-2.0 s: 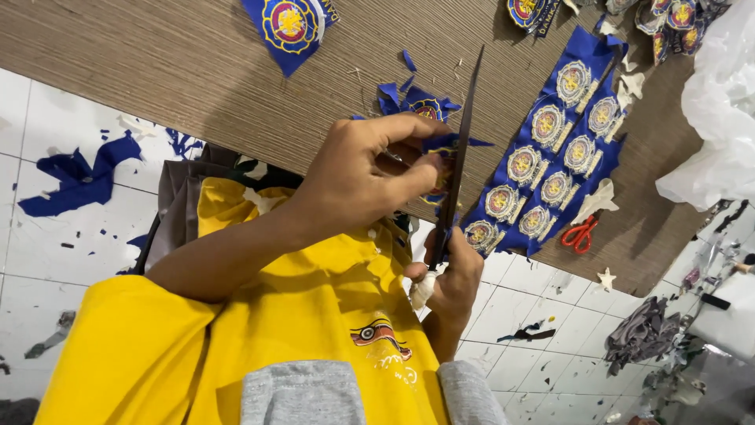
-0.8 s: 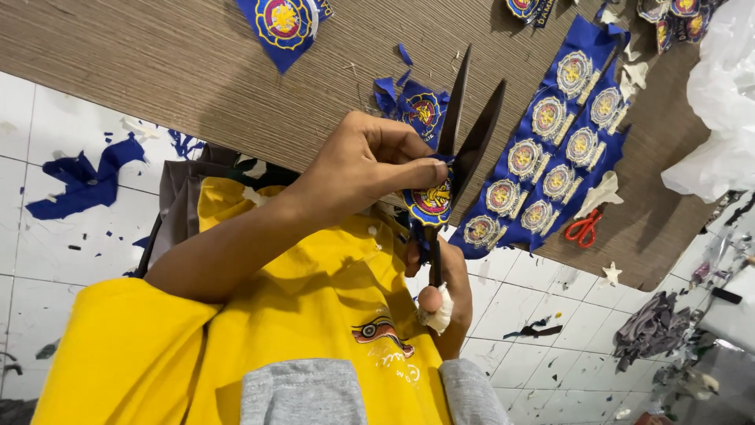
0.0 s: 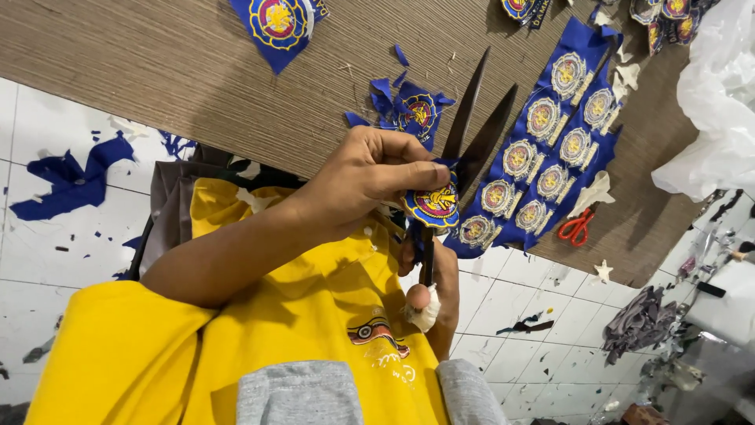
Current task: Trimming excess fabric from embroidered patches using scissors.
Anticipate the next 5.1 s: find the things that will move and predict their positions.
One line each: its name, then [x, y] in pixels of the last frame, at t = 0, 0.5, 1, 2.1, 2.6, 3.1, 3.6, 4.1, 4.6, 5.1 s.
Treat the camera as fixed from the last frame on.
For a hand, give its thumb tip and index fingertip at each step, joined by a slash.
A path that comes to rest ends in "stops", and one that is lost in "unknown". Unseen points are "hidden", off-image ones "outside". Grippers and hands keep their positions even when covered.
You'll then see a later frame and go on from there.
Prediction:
large black tailor scissors: [459, 183] [452, 177] [455, 186] [522, 164] [576, 165] [561, 160] [550, 156] [548, 161] [545, 161] [542, 163]
round embroidered patch with tab: [432, 198] [426, 194] [399, 170] [444, 191] [433, 197] [423, 193] [417, 187] [417, 177] stops
left hand: [448, 174]/[431, 179] [442, 172]/[432, 173] [400, 126]/[442, 139] [449, 178]/[424, 190] [438, 165]/[434, 181] [428, 125]/[437, 128] [408, 82]/[429, 91] [394, 114]/[405, 95] [403, 141]/[403, 138] [425, 203]/[405, 180]
right hand: [421, 300]/[400, 258] [434, 282]/[411, 265] [437, 267]/[415, 252] [481, 258]/[449, 236] [452, 203]/[471, 209] [436, 203]/[454, 205] [431, 193]/[446, 201] [424, 190]/[440, 200] stops

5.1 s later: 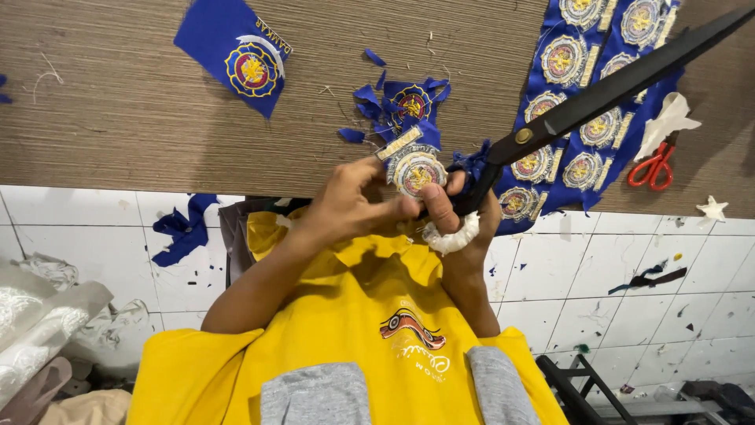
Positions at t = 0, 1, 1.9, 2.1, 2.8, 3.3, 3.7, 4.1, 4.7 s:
large black tailor scissors: [552, 123] [449, 216] [428, 200] [427, 200] [431, 204] [429, 200] [430, 198] [430, 202] [424, 210]
round embroidered patch with tab: [415, 170] [376, 160] [368, 162] [369, 162] [363, 167] [370, 172] [366, 174] [360, 178] [357, 188]
left hand: [423, 203]/[409, 179] [394, 154]/[384, 124] [391, 157]/[358, 100] [393, 156]/[358, 100] [382, 168]/[359, 99] [398, 166]/[361, 102] [395, 169]/[362, 106] [395, 177]/[357, 102] [394, 194]/[364, 92]
right hand: [430, 185]/[449, 188] [465, 306]/[436, 261] [447, 297]/[434, 273] [446, 296]/[437, 273] [454, 297]/[446, 275] [453, 302]/[431, 272] [450, 299]/[434, 271] [450, 301]/[436, 272] [445, 309]/[434, 282]

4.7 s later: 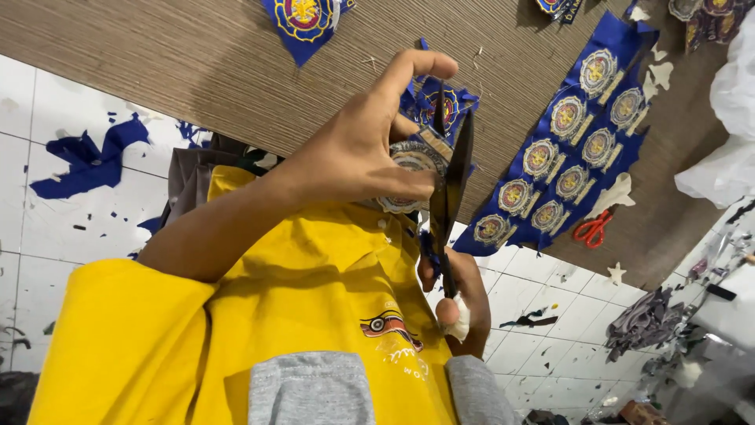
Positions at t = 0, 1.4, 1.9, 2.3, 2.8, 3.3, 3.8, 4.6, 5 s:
round embroidered patch with tab: [412, 171] [425, 160] [429, 173] [426, 184] stops
left hand: [450, 188]/[456, 78] [448, 175]/[457, 56] [462, 150]/[461, 142] [463, 157]/[460, 143] [457, 147]/[455, 142] [459, 145]/[457, 145] stops
right hand: [460, 312]/[426, 285] [462, 316]/[418, 280] [458, 314]/[415, 273] [451, 308]/[414, 269] [449, 301]/[418, 271] stops

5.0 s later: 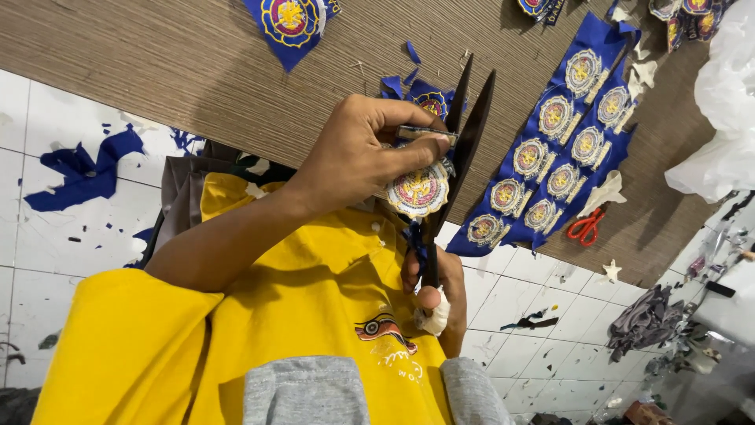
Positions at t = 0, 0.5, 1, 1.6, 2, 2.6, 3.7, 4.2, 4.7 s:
large black tailor scissors: [441, 207] [452, 196] [436, 197] [445, 214] [451, 216] [453, 213] [449, 213] [495, 195] [598, 161]
round embroidered patch with tab: [419, 184] [408, 154] [400, 134] [402, 130] [413, 139] [417, 142] [415, 141] [410, 124] [432, 151]
left hand: [448, 146]/[449, 141] [428, 159]/[448, 106] [421, 137]/[429, 110] [434, 152]/[426, 102] [438, 158]/[403, 102] [447, 169]/[409, 112] [436, 174]/[408, 111] [432, 136]/[436, 115] [452, 157]/[443, 161]
right hand: [441, 302]/[412, 277] [444, 280]/[422, 265] [433, 283]/[414, 267] [458, 307]/[418, 279] [465, 319]/[431, 289] [465, 307]/[431, 272] [463, 310]/[439, 289] [468, 268]/[466, 264] [474, 187]/[499, 197]

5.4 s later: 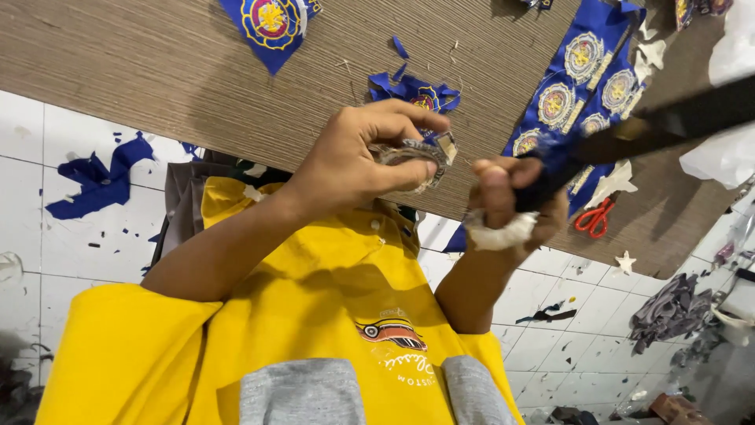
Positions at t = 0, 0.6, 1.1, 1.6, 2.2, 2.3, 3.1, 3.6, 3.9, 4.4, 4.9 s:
large black tailor scissors: [608, 143] [555, 179] [493, 209] [501, 208] [501, 210] [501, 211] [497, 211] [496, 213] [497, 215] [526, 196] [595, 145]
round embroidered patch with tab: [416, 161] [423, 152] [409, 143] [414, 152] [415, 161] [416, 161] [413, 161] [411, 165] [414, 166] [423, 161] [436, 186]
left hand: [431, 171]/[423, 164] [440, 156]/[449, 121] [434, 143]/[445, 123] [424, 143]/[442, 126] [426, 150]/[442, 134] [430, 151]/[443, 135] [432, 155]/[440, 141] [428, 162]/[442, 138] [429, 162]/[442, 142] [437, 157]/[455, 112] [457, 200]/[456, 110]
right hand: [534, 214]/[514, 183] [489, 287]/[506, 256] [464, 279]/[516, 274] [469, 262]/[528, 274] [471, 267]/[533, 284] [470, 268]/[532, 283] [470, 275]/[533, 291] [470, 283]/[535, 295] [467, 286]/[533, 295] [481, 255]/[512, 260] [462, 191]/[485, 214]

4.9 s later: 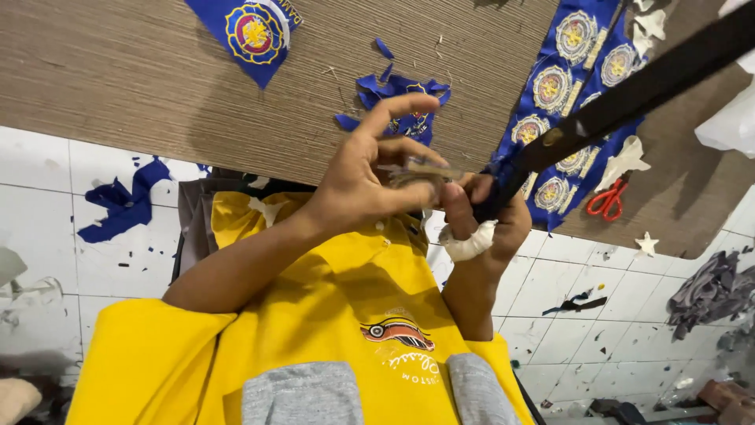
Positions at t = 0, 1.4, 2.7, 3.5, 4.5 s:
large black tailor scissors: [578, 128] [589, 152] [570, 138] [613, 170] [552, 123]
round embroidered patch with tab: [422, 183] [401, 143] [451, 174] [456, 180] [417, 182]
left hand: [444, 195]/[435, 106] [394, 120]/[387, 102] [441, 155]/[449, 131] [452, 187]/[450, 189] [396, 182]/[436, 246]
right hand: [449, 186]/[474, 207] [532, 208]/[495, 218] [456, 222]/[472, 221] [462, 192]/[479, 208] [432, 189]/[441, 193]

